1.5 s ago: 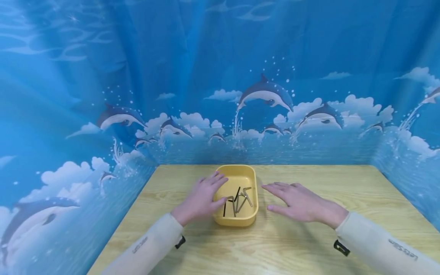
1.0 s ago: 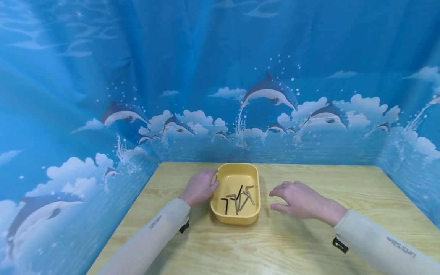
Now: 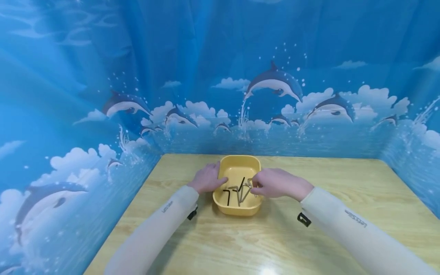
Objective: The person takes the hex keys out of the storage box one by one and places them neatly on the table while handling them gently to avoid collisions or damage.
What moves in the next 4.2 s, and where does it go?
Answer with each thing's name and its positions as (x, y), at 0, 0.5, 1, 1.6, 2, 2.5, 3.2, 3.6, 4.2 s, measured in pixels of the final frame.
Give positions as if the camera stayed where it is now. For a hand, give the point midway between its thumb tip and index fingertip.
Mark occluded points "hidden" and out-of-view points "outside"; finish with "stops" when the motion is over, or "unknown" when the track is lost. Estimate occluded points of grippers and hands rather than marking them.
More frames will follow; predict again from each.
silver hex key: (237, 194) (237, 194) (237, 194) (238, 199) (240, 199) (239, 189) (238, 175) (260, 169) (282, 180)
right hand: (253, 194) (242, 194) (236, 194) (238, 194) (238, 192) (239, 190) (246, 180) (267, 177) (288, 185)

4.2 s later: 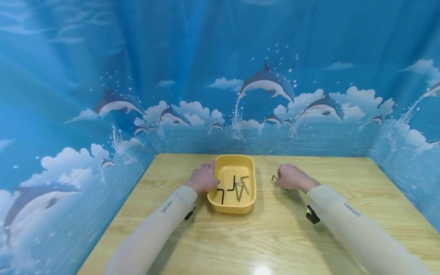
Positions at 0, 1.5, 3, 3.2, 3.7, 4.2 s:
silver hex key: (275, 178) (268, 185) (263, 184) stops
right hand: (280, 183) (273, 187) (265, 185) (266, 184) (261, 173) (244, 171)

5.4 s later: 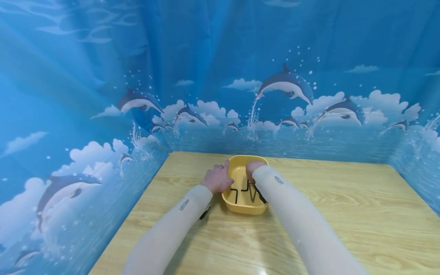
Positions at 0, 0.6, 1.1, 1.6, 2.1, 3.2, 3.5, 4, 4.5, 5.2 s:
silver hex key: hidden hidden (256, 183) (257, 180) (265, 180) (294, 193) (296, 195) (294, 194) (293, 191) (293, 190)
right hand: (253, 179) (254, 177) (251, 177) (254, 175) (264, 175) (292, 186) (296, 189) (294, 189) (297, 195) (293, 198)

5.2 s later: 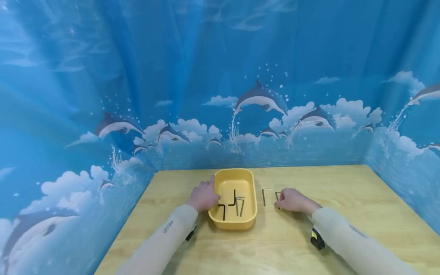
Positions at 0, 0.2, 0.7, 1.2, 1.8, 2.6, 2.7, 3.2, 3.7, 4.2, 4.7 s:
right hand: (278, 206) (278, 207) (279, 205) (280, 202) (279, 199) (277, 199) (277, 199) (276, 198) (277, 198) (273, 194) (248, 185)

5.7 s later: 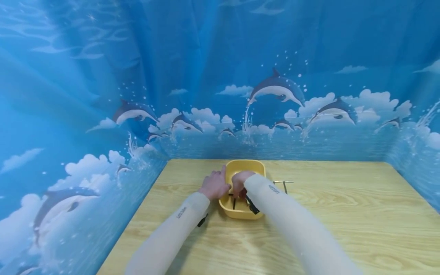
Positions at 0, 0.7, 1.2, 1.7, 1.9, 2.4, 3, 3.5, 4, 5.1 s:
black hex key: (234, 202) (237, 203) (242, 199) (242, 195) (243, 195) (242, 190) (254, 182) (292, 183) (302, 186) (302, 189)
right hand: (236, 199) (233, 201) (238, 199) (240, 195) (241, 192) (245, 188) (259, 183) (288, 183) (302, 191) (305, 193)

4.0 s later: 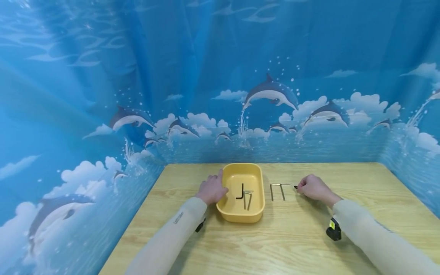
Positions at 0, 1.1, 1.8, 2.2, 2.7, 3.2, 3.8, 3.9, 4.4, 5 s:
right hand: (298, 192) (301, 194) (299, 192) (297, 192) (296, 192) (284, 189) (249, 184) (247, 184) (240, 182) (238, 184)

